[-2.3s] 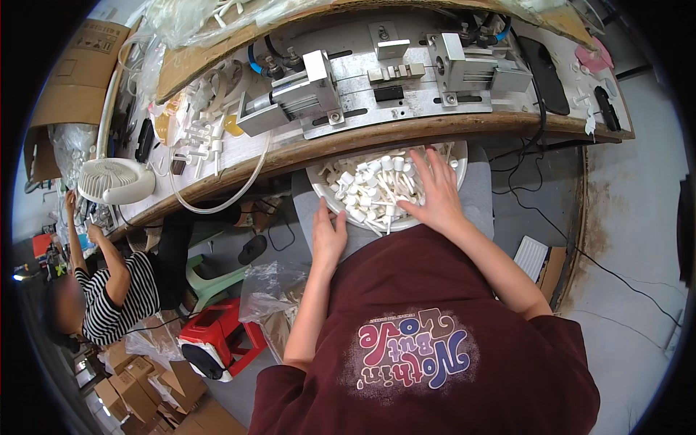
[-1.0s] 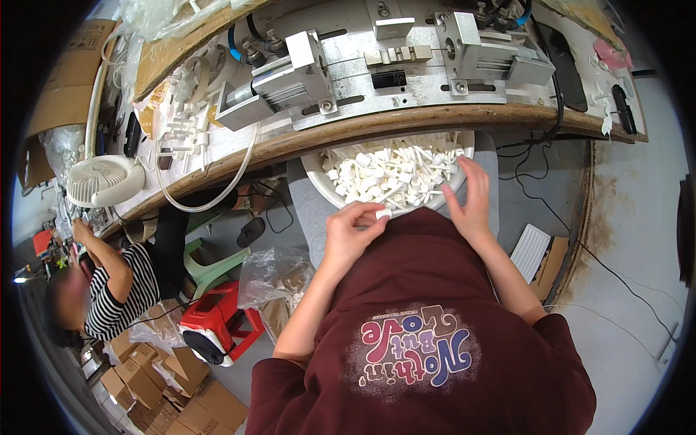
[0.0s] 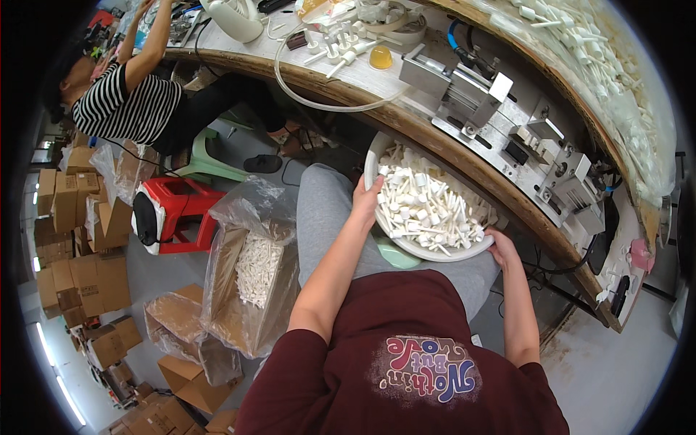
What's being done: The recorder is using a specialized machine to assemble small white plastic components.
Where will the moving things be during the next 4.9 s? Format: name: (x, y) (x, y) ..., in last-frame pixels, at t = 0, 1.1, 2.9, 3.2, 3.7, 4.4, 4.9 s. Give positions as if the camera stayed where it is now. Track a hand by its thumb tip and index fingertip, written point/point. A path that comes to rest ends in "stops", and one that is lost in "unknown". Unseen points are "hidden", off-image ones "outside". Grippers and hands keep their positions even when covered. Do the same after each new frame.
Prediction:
white perforated plastic basket: (432, 199) (327, 166) (262, 284) (235, 286) (189, 307) (257, 282) (404, 204)
batch of white plastic parts: (428, 203) (332, 165) (245, 258) (253, 263) stops
left hand: (381, 175)/(379, 168) (269, 141)/(275, 132) (246, 281)/(243, 295) (217, 258)/(210, 272) (151, 292)/(153, 294) (222, 307)/(198, 272) (395, 272)/(400, 258)
right hand: (483, 229)/(479, 229) (371, 218)/(369, 209) (300, 260)/(292, 256) (310, 228)/(302, 226) (307, 227)/(299, 227) (375, 324)/(387, 279) (443, 244)/(449, 239)

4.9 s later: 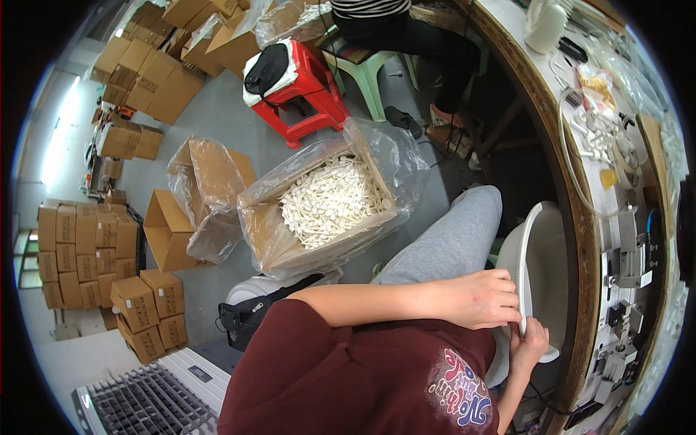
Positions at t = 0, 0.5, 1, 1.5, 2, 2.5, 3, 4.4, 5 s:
white perforated plastic basket: (533, 281) (524, 288) (515, 303) (536, 306) (593, 332) stops
white plastic stemmed cap: hidden hidden hidden hidden hidden (659, 327) (619, 311) hidden hidden
white plastic stemmed cap: hidden hidden hidden hidden hidden hidden (644, 306) (618, 309) (589, 317)
white plastic stemmed cap: hidden hidden hidden hidden hidden hidden hidden (665, 301) (666, 316)
left hand: (499, 326)/(515, 320) (488, 310)/(509, 304) (468, 320)/(478, 320) (495, 325)/(507, 321) unknown
right hand: (514, 325)/(524, 326) (482, 327)/(491, 319) (475, 336)/(486, 332) (528, 360)/(540, 356) unknown

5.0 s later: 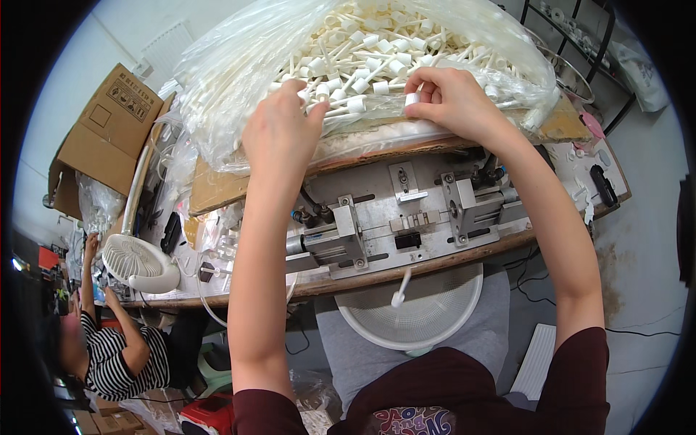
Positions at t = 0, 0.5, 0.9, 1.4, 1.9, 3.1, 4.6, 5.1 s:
white plastic stemmed cap: (412, 101) (407, 235) (404, 223) (414, 249) hidden hidden hidden hidden
white plastic stemmed cap: hidden (350, 99) (365, 185) (401, 226) (404, 219) (404, 221) (404, 252) hidden
white plastic stemmed cap: hidden (433, 109) (433, 109) (421, 99) (406, 118) (413, 100) (404, 297) (408, 305)
left hand: (320, 103)/(304, 96) (332, 113)/(329, 97) (379, 209)/(369, 180) (406, 276)/(410, 255) (414, 268)/(415, 249) (412, 268)/(412, 248) (405, 332)/(405, 310) (409, 345)/(406, 326)
right hand: (408, 114)/(415, 101) (427, 280)/(422, 264) (423, 271)/(419, 258) (417, 102)/(437, 95) (403, 131)/(427, 126) (409, 102)/(412, 91) (404, 297)/(393, 288) (409, 303)/(391, 299)

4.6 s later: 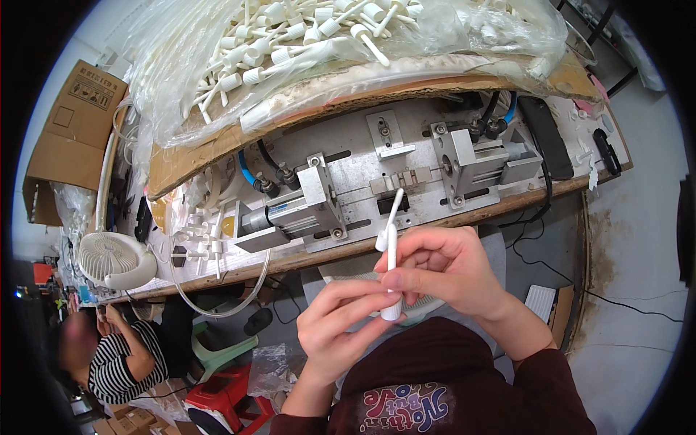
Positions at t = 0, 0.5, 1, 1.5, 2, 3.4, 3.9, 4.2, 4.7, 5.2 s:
white plastic stemmed cap: (391, 277) (396, 288) (399, 291) (405, 292) hidden hidden hidden hidden hidden hidden
white plastic stemmed cap: (368, 41) (368, 41) (368, 41) (368, 41) (363, 35) (391, 189) (392, 196) (405, 211) hidden hidden
white plastic stemmed cap: hidden hidden hidden hidden (312, 46) (316, 148) (346, 199) (391, 189) (386, 178) (386, 239)
left hand: (395, 313)/(393, 291) (400, 329)/(395, 312) (411, 337)/(394, 318) (410, 344)/(389, 315) (293, 49)/(297, 33) (350, 176)/(321, 137) (365, 247)/(349, 216) (403, 250)/(403, 225) (401, 236)/(400, 213) (300, 42)/(284, 29)
right hand: (392, 277)/(377, 265) (398, 285)/(376, 278) (399, 288)/(380, 281) (402, 292)/(400, 284) (368, 22)/(382, 7) (411, 244)/(409, 229) (403, 233)/(407, 221) (389, 26)/(390, 4) (378, 35)/(384, 21) (378, 43)/(385, 32)

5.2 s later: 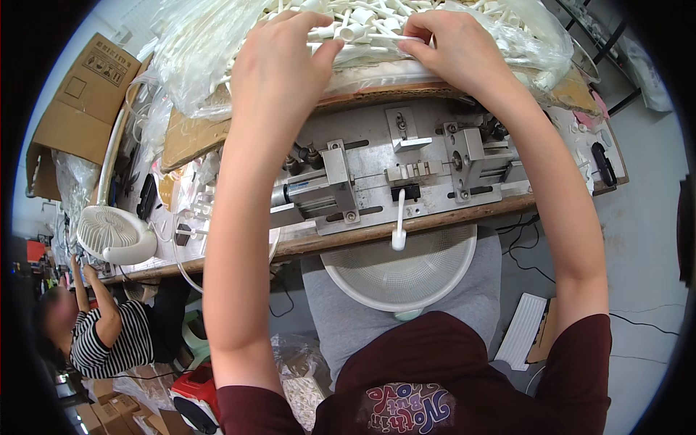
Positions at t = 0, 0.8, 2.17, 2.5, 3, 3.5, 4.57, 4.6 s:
white plastic stemmed cap: hidden (329, 52) (405, 171) (406, 181) (404, 170) (411, 194) hidden hidden
white plastic stemmed cap: hidden (421, 36) (456, 116) (444, 195) (471, 153) (436, 197) (419, 231) (419, 231)
white plastic stemmed cap: hidden hidden hidden hidden hidden hidden (400, 178) (406, 193)
left hand: (339, 34)/(324, 20) (326, 61)/(319, 47) (411, 226)/(415, 202) (438, 249)/(432, 208) (408, 223)/(413, 201) (369, 91)/(365, 69) (413, 221)/(411, 193) (412, 228)/(415, 202)
right hand: (404, 45)/(410, 36) (422, 33)/(418, 22) (463, 109)/(449, 86) (449, 204)/(443, 181) (459, 189)/(460, 137) (446, 231)/(443, 211) (428, 36)/(432, 18) (426, 36)/(430, 19)

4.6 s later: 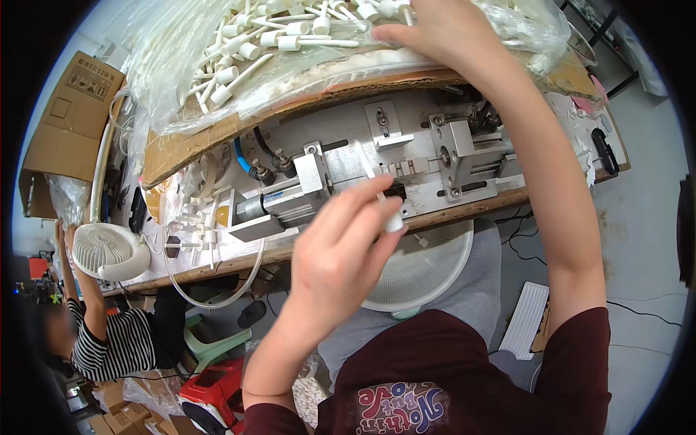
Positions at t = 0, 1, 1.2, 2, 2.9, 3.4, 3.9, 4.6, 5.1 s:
white plastic stemmed cap: (407, 13) (426, 166) (384, 180) (387, 211) hidden hidden hidden hidden hidden
white plastic stemmed cap: hidden hidden hidden (308, 30) (387, 164) (393, 155) (394, 144) (400, 140) hidden
white plastic stemmed cap: hidden hidden hidden hidden (340, 15) (392, 24) (425, 20) (439, 64) (453, 111)
left hand: (394, 230)/(393, 203) (365, 164)/(355, 132) (302, 38)/(294, 23) (299, 29)/(291, 23) (395, 227)/(398, 203) (407, 213)/(402, 197) (405, 202)/(399, 189) (412, 204)/(408, 190) (453, 210)/(441, 181)
right hand: (399, 19)/(402, 1) (436, 205)/(436, 179) (412, 231)/(405, 214) (390, 48)/(394, 39) (356, 27)/(340, 13) (389, 29)/(393, 15) (410, 17)/(414, 9) (443, 37)/(439, 43) (453, 111)/(439, 109)

